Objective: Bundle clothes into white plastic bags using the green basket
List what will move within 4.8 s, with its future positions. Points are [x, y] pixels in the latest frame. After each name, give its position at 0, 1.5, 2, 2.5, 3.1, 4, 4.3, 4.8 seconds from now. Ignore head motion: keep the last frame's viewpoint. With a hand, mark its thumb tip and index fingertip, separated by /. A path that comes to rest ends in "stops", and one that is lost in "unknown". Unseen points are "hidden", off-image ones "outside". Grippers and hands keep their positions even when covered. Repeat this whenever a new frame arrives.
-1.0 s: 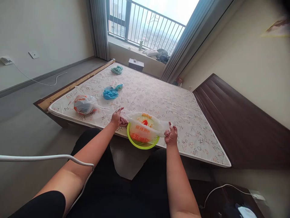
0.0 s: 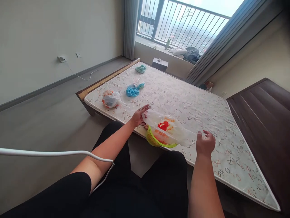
left hand: [146, 109]/[149, 105] [141, 115]/[142, 116] [142, 118]/[141, 118] [140, 117]/[141, 116] [142, 117]/[142, 117] [142, 119]/[143, 118] stops
right hand: [197, 131]/[201, 130] [183, 150]/[188, 147] [181, 155]/[181, 153] [179, 155]/[177, 154] stops

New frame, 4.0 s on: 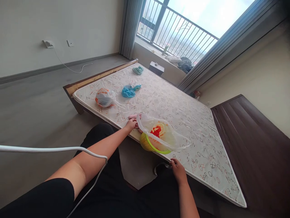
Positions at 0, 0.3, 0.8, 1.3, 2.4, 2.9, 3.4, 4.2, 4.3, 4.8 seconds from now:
white plastic bag with red clothing: [159, 134] [159, 134] [159, 134] [159, 134] [160, 135] [158, 134] [158, 135] [158, 137] [159, 138] [165, 138]
left hand: [138, 123]/[139, 122] [140, 123]/[139, 122] [139, 123]/[139, 123] [139, 120]/[141, 122] [146, 115]/[145, 115] [150, 120]/[151, 118] unknown
right hand: [172, 160]/[169, 160] [172, 160]/[169, 160] [172, 160]/[169, 160] [172, 160]/[169, 160] [191, 141]/[193, 143] [174, 132]/[179, 126] [178, 133]/[178, 131] [168, 127]/[166, 128] [169, 128]/[167, 128] [177, 124]/[173, 122]

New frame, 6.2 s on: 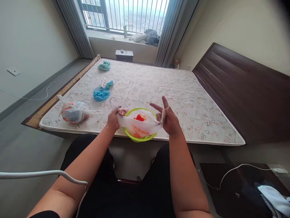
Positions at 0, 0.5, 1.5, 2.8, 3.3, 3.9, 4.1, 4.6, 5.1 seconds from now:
white plastic bag with red clothing: [140, 124] [135, 124] [140, 130] stops
right hand: [166, 106]/[158, 100] [151, 113]/[147, 109] [143, 114]/[144, 115] [137, 118]/[136, 121] [145, 115]/[142, 113] [140, 121]/[141, 121] [138, 123]/[139, 124] [139, 123]/[138, 120] [142, 119]/[141, 117]

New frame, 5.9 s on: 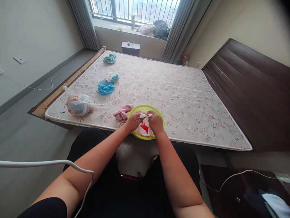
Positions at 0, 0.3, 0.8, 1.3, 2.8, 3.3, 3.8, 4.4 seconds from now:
white plastic bag with red clothing: [145, 126] [145, 126] [144, 125] [145, 120] stops
left hand: [146, 117]/[148, 117] [145, 116]/[147, 117] [141, 112]/[142, 113] unknown
right hand: [149, 115]/[146, 114] [149, 115]/[151, 115] [148, 115]/[152, 118] [167, 112]/[170, 116] [159, 118]/[161, 115] [159, 118]/[160, 117] stops

